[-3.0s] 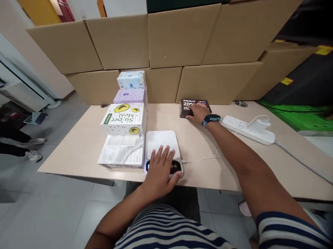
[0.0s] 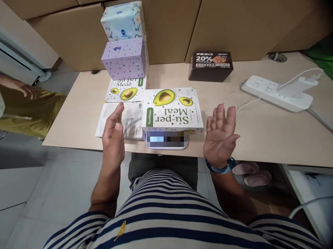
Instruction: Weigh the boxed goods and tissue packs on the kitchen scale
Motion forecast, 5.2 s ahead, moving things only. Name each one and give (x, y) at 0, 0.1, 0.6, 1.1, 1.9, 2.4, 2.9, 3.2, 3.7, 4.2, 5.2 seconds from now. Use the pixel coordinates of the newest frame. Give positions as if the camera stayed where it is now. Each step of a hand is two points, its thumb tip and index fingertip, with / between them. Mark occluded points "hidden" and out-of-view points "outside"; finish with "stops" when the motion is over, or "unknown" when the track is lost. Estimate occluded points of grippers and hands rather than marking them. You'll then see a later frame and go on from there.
Super Meal avocado box with green label: (172, 110) (172, 110) (170, 110) (238, 83) (212, 77) (212, 77) (218, 82) stops
Super Meal box with brown label: (125, 121) (125, 121) (125, 121) (125, 121) (125, 121) (125, 121) (125, 121) (125, 121) (112, 125) (171, 111) (176, 106)
left hand: (118, 123)/(125, 107) (119, 125)/(124, 108) (159, 131)/(143, 107) (230, 103)/(198, 75) (203, 91)/(195, 80) (204, 90)/(197, 81) (125, 117)/(123, 97) (54, 128)/(76, 116) (53, 151)/(79, 117) (134, 120)/(143, 97) (155, 108)/(150, 95)
right hand: (237, 134)/(233, 103) (239, 132)/(234, 102) (206, 122)/(195, 104) (270, 95)/(257, 79) (214, 96)/(217, 79) (217, 94)/(230, 68) (186, 112)/(211, 86) (149, 120)/(158, 105) (134, 167)/(149, 107) (258, 109)/(218, 96) (189, 121)/(208, 93)

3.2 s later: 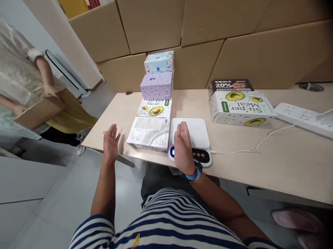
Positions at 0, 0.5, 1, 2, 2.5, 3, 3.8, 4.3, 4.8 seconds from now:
Super Meal box with brown label: (149, 133) (149, 131) (195, 126) (200, 122) stops
left hand: (103, 128)/(115, 122) (108, 142)/(123, 121) (168, 128)/(173, 112) (183, 122)/(177, 111) (180, 120)/(174, 112) (181, 123)/(174, 114) (152, 121)/(156, 115) stops
right hand: (177, 131)/(184, 119) (172, 161)/(183, 118) (291, 128)/(247, 115) (216, 136)/(235, 112) (215, 133)/(228, 113) (219, 133)/(227, 116) (244, 133)/(240, 119) (257, 134)/(254, 120) (251, 134)/(252, 119)

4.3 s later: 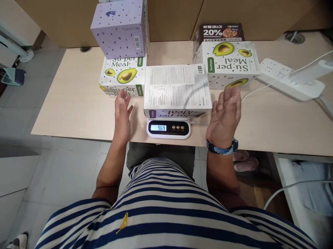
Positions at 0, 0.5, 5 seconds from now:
Super Meal avocado box with green label: (123, 75) (123, 75) (117, 85)
left hand: (117, 98)/(126, 86) (116, 96)/(124, 85) (28, 79)/(86, 64)
right hand: (235, 101)/(234, 83) (229, 101)/(233, 83) (153, 46)/(138, 40)

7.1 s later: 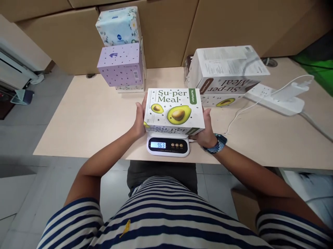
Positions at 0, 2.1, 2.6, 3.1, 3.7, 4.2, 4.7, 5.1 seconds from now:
left hand: (136, 97)/(149, 90) (131, 101)/(147, 93) unknown

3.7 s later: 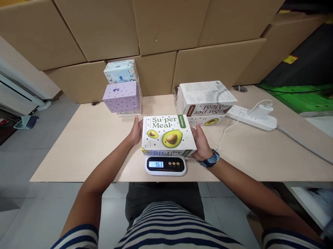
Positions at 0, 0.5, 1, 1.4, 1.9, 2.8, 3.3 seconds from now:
left hand: (136, 115)/(156, 115) (138, 114)/(156, 117) (129, 115)/(143, 116) (159, 170)/(139, 146) (160, 154)/(153, 147) (159, 154)/(156, 141) (160, 154)/(156, 141)
right hand: (197, 120)/(181, 121) (196, 121)/(179, 121) (200, 121)/(182, 124) (204, 122)/(186, 126) stops

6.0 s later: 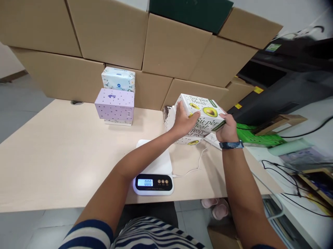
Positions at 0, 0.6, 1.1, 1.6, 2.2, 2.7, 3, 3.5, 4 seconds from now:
purple dotted box: (115, 106) (115, 106) (115, 106) (115, 106) (117, 104) (201, 164) (197, 155) (186, 147) (185, 146)

